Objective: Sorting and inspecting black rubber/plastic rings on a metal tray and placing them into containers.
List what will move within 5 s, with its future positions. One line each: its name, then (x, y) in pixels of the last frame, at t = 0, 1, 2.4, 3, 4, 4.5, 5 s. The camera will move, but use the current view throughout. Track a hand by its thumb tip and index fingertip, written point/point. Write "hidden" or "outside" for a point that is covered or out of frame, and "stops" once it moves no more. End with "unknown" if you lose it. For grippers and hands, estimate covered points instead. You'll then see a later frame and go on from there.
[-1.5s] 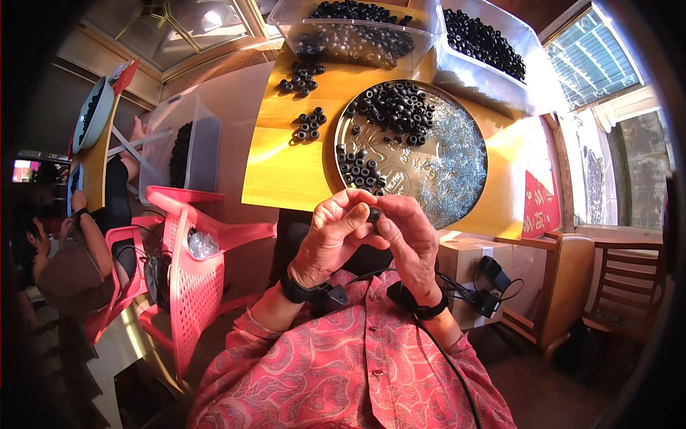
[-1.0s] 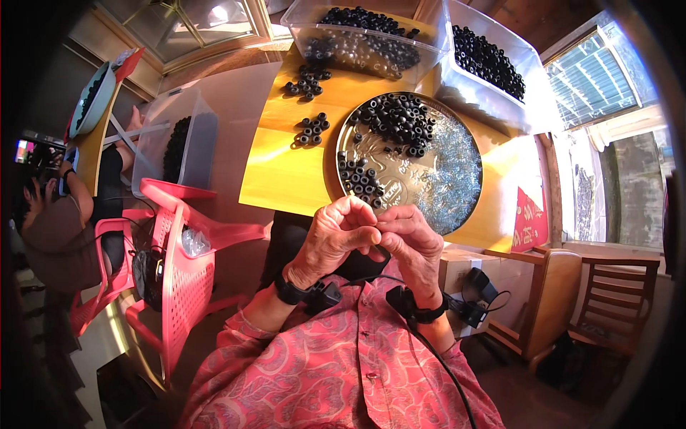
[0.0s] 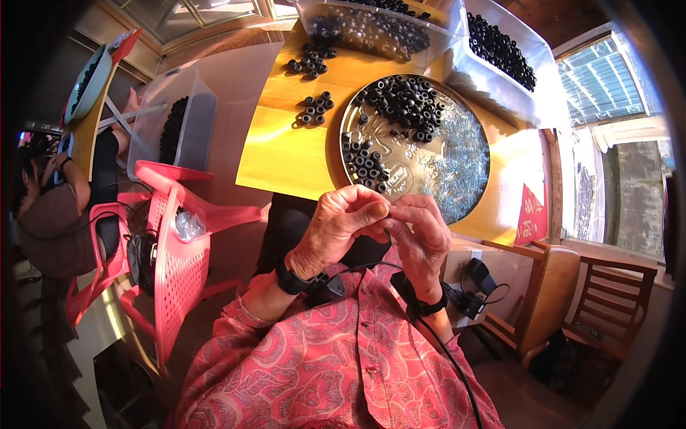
left hand: (379, 205)/(385, 203) (381, 216)/(388, 202) (381, 213)/(390, 198) (385, 217)/(391, 201) (385, 220)/(391, 207) stops
right hand: (386, 222)/(393, 210) (398, 226)/(403, 214) (402, 223)/(407, 211) (398, 219)/(408, 208) (397, 225)/(403, 213) (397, 226)/(403, 216) (391, 226)/(402, 215)

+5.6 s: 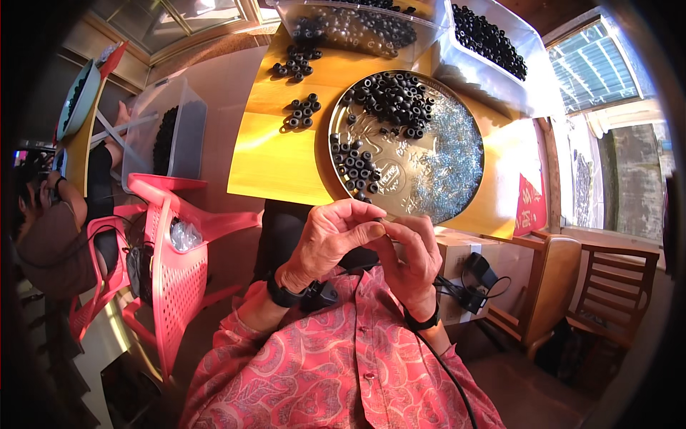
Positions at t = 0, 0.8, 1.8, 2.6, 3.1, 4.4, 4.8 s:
left hand: (376, 226)/(380, 214) (352, 214)/(372, 204) (387, 237)/(393, 218) (384, 234)/(395, 213) (380, 226)/(387, 215) (376, 220)/(386, 212) (375, 218)/(386, 213)
right hand: (379, 235)/(387, 223) (376, 242)/(386, 212) (390, 242)/(396, 232) (393, 242)/(396, 231) (397, 241)/(400, 230) (389, 245)/(396, 235) (390, 241)/(396, 231)

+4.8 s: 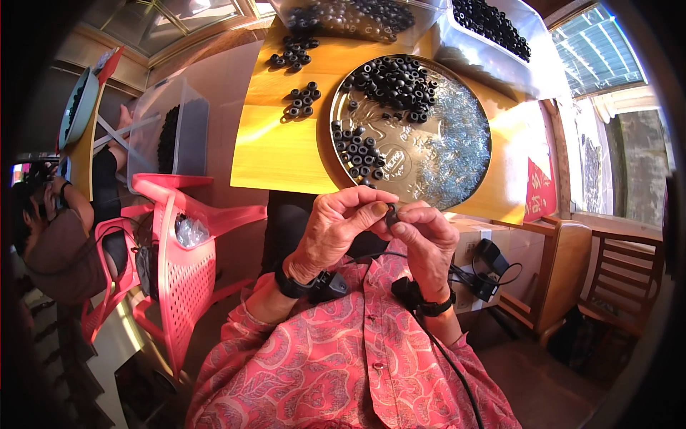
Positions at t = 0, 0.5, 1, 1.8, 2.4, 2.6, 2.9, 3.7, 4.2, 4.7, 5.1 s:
black ring: (390, 212) (389, 211) (388, 207) (383, 205) (389, 211) (391, 211) (395, 209) (365, 193) (353, 190) (321, 55) hidden
left hand: (380, 204)/(392, 199) (381, 200)/(387, 193) (377, 199)/(381, 195) (373, 197)/(371, 192) (388, 229)/(394, 190) (391, 224)/(395, 189) (391, 230)/(392, 183) (354, 195)/(371, 184) (333, 189)/(350, 170) (313, 44)/(322, 49) outside/(306, 2)
right hand: (397, 227)/(403, 217) (392, 224)/(401, 200) (392, 221)/(399, 212) (384, 219)/(383, 190) (389, 222)/(394, 197) (390, 222)/(396, 198) (398, 219)/(404, 193) (401, 217)/(393, 207) (398, 211)/(389, 207) (408, 207)/(400, 203) (433, 216)/(425, 210)

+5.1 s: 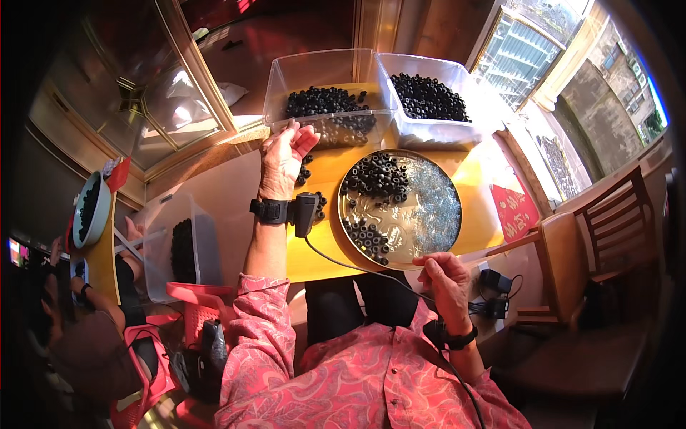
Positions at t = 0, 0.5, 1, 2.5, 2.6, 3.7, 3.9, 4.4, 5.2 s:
left hand: (294, 125)/(300, 126) (353, 217)/(351, 214) (357, 207)/(352, 200) (346, 249)/(353, 241) (346, 250)/(353, 242) (347, 255)/(355, 247) stops
right hand: (432, 262)/(426, 260) (483, 235)/(476, 230) (485, 211)/(477, 206) (394, 229)/(383, 204) (393, 230)/(382, 207) (384, 224)/(374, 204) (383, 224)/(376, 213) (385, 226)/(380, 219) (388, 235)/(383, 228)

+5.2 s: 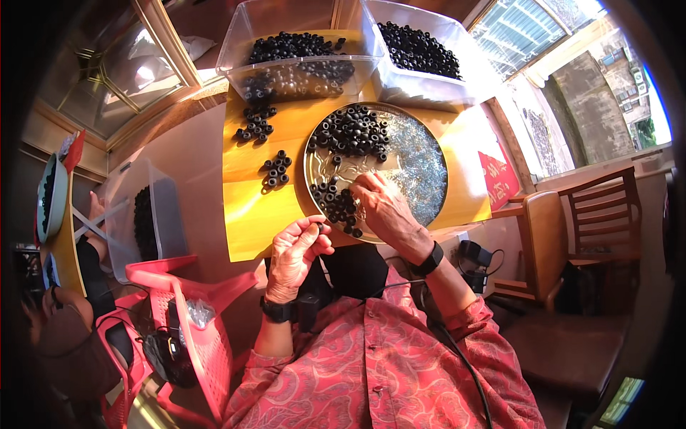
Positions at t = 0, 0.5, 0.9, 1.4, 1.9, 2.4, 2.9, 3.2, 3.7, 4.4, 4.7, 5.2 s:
black ring: (320, 226) (321, 226) (322, 224) (337, 234) (347, 239) (347, 246) (351, 254) (348, 250) (346, 248) (366, 238) stops
small black plastic insert: hidden (374, 217) (374, 217) (374, 217) (374, 217) (374, 217) (374, 217) (374, 220) (374, 225) (373, 234) (375, 235) (377, 237)
left hand: (312, 226)/(321, 217) (313, 227)/(323, 218) (313, 226)/(324, 215) (326, 230)/(337, 225) (336, 236)/(347, 227) (337, 240)/(350, 235) (343, 245)/(353, 242) (339, 242)/(349, 239) (335, 241)/(347, 238) (353, 231)/(366, 228) stops
right hand: (362, 202)/(356, 193) (398, 173)/(399, 168) (394, 174)/(399, 173) (365, 235)/(365, 227) (358, 243)/(359, 237) (359, 251)/(358, 243) (369, 245)/(371, 239) (380, 215)/(382, 210) (373, 213)/(378, 207) (381, 237)/(377, 224) (383, 239)/(380, 228) (379, 244)/(381, 232)

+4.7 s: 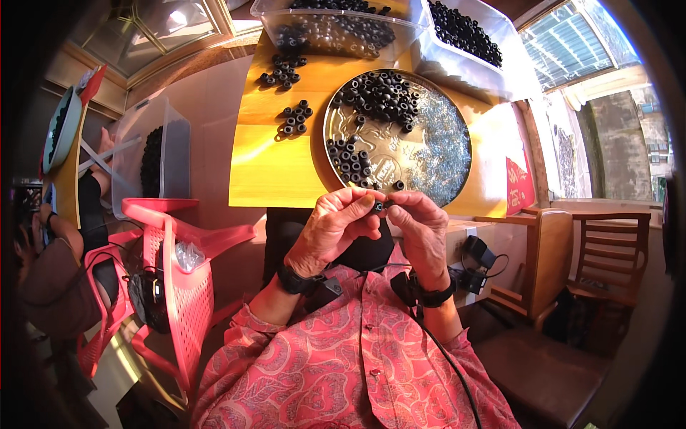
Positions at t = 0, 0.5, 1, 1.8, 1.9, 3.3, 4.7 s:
black ring: (378, 206) (380, 207) (388, 205) (398, 203) (398, 203) (395, 203) (388, 210)
small black plastic insert: (387, 204) (389, 206) (396, 205) (405, 203) (405, 203) (400, 203) (394, 211)
left hand: (367, 196)/(380, 197) (369, 194)/(381, 196) (378, 194)/(388, 194) (389, 193)/(398, 193) (389, 193)/(398, 193) (385, 192)/(392, 190) (382, 204)/(386, 199)
right hand: (394, 211)/(394, 198) (389, 215)/(394, 202) (399, 211)/(402, 200) (408, 209)/(410, 199) (407, 209)/(409, 199) unknown

